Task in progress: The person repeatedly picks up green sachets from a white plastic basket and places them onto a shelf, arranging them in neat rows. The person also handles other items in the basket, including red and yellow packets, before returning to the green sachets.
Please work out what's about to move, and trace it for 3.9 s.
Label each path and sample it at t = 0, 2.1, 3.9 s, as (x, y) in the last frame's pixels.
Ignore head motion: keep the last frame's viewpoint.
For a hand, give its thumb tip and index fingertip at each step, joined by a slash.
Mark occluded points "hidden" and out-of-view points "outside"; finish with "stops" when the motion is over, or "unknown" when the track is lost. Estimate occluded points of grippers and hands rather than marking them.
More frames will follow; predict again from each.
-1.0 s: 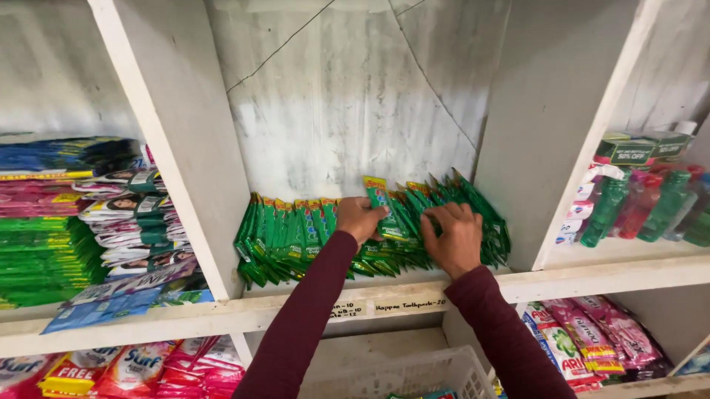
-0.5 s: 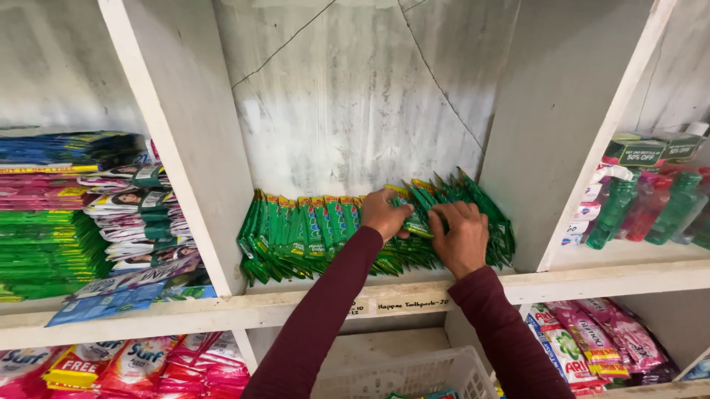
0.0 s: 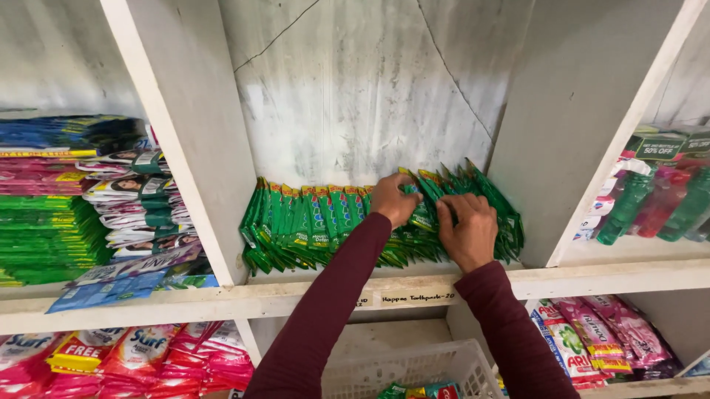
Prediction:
green toothpaste sachet: hidden outside (387, 354)
left hand: (421, 196)/(415, 182) outside (387, 397)/(389, 380)

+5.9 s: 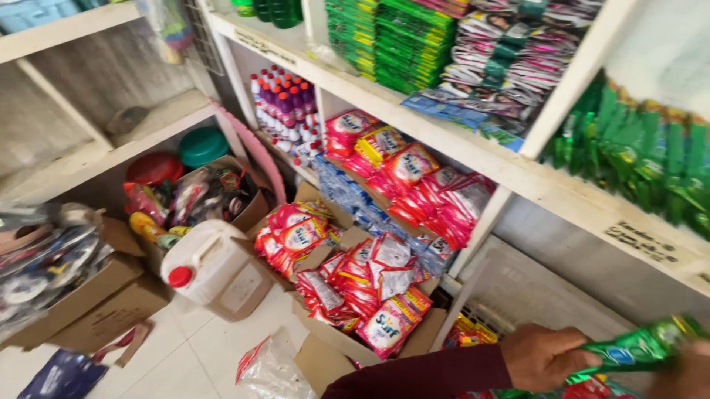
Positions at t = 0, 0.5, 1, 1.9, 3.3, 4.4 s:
green toothpaste sachet: (627, 352) (666, 377) outside outside outside outside
left hand: (592, 367)/(575, 364) (637, 387)/(645, 383) outside outside outside outside
right hand: (670, 346)/(654, 365) outside outside outside outside outside

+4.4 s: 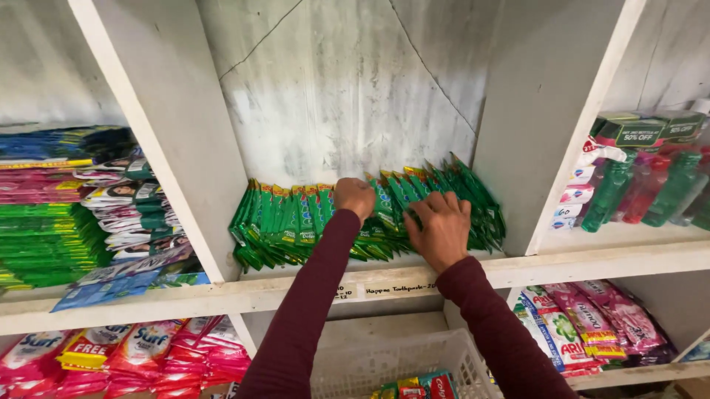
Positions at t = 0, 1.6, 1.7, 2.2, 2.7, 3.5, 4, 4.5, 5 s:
left hand: (368, 187)/(369, 188) (341, 311)/(335, 301) (342, 333)/(336, 325) outside outside outside outside outside outside
right hand: (408, 216)/(414, 210) (424, 321)/(435, 293) (429, 360)/(434, 336) outside unknown

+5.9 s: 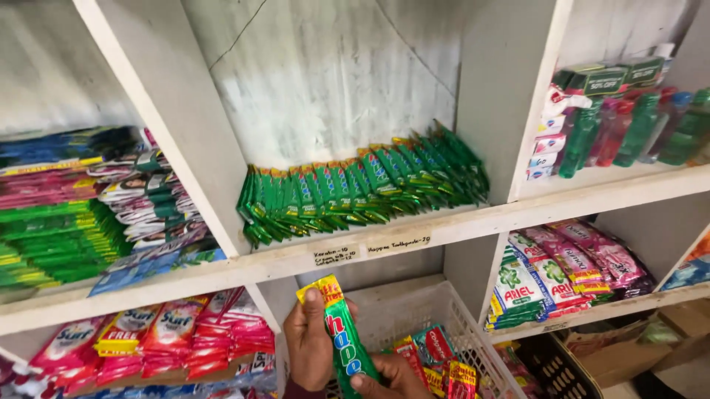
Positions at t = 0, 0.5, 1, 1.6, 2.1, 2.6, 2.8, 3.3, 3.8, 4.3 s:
green toothpaste sachet: (343, 338) (358, 282) (345, 201) (360, 189) (365, 186) hidden hidden hidden hidden hidden
green toothpaste sachet: (370, 358) (370, 358) (370, 358) (370, 358) (370, 358) (370, 358) (370, 358) (383, 388) (363, 378) (349, 366)
left hand: (318, 295)/(340, 301) (359, 273)/(363, 271) (334, 178)/(336, 190) (351, 174)/(345, 180) (363, 169)/(356, 175) (376, 197)/(369, 194) (399, 351)/(391, 352) outside/(394, 392) (362, 398)/(360, 378) (367, 371)/(363, 357)
right hand: (357, 381)/(361, 388) (368, 327)/(364, 328) (388, 256)/(389, 252) (388, 197)/(391, 198) (383, 197)/(388, 196) (378, 207)/(385, 199) (383, 208)/(384, 201) (383, 210)/(384, 210) (377, 244)/(370, 238) (371, 372)/(374, 360)

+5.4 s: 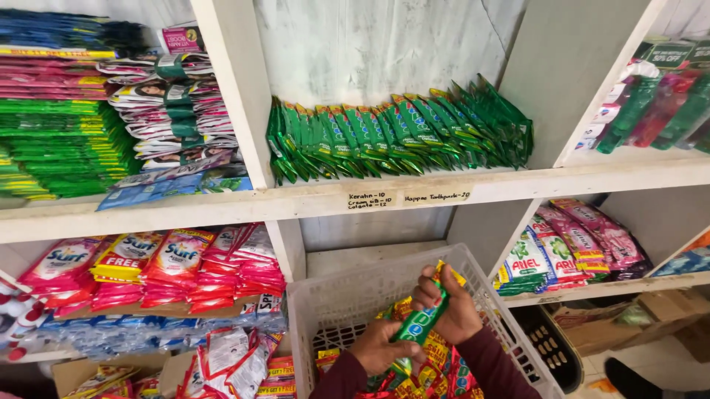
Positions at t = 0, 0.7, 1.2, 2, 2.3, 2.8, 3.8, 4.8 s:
green toothpaste sachet: (422, 318) (425, 323) (422, 298) (425, 171) (389, 144) (401, 140) hidden hidden
left hand: (416, 347)/(416, 350) (412, 330)/(416, 332) (414, 325)/(411, 326) (383, 195)/(376, 209) (374, 139)/(357, 148) (382, 138)/(369, 140) (387, 126)/(379, 119) (395, 347)/(389, 344)
right hand: (450, 265)/(426, 274) (427, 280)/(408, 283) (414, 291)/(413, 296) (437, 157)/(434, 155) (413, 160)/(419, 142) (417, 148)/(421, 144) (415, 152)/(421, 143) (406, 334)/(416, 344)

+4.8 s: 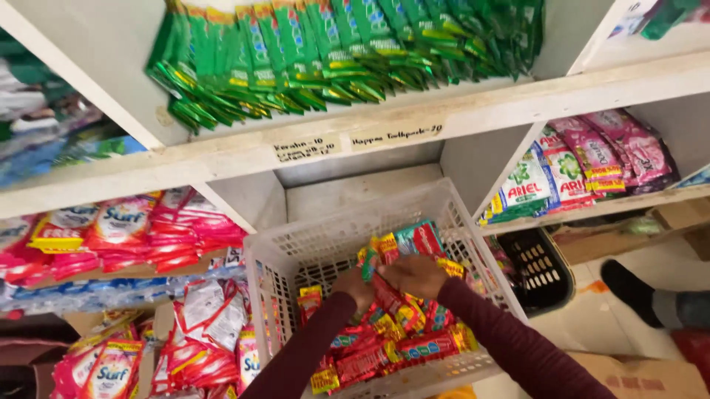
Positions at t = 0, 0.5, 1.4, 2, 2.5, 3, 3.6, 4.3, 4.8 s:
green toothpaste sachet: (368, 264) (393, 250) (396, 266) (404, 262) (382, 247) (390, 238) (301, 206) (294, 51) (306, 41)
left hand: (375, 280)/(370, 275) (398, 286)/(375, 245) (394, 276)/(395, 277) (404, 286)/(399, 283) (379, 269)/(384, 267) (382, 275)/(379, 261) (311, 218)/(315, 214) (304, 44)/(279, 57) (320, 31)/(299, 51)
right hand: (380, 273)/(392, 280) (389, 243)/(384, 242) (406, 227)/(400, 237) (420, 219)/(415, 234) (389, 245)/(388, 259) (382, 245)/(380, 235) (344, 256)/(353, 263) (344, 88)/(347, 73) (349, 69)/(349, 63)

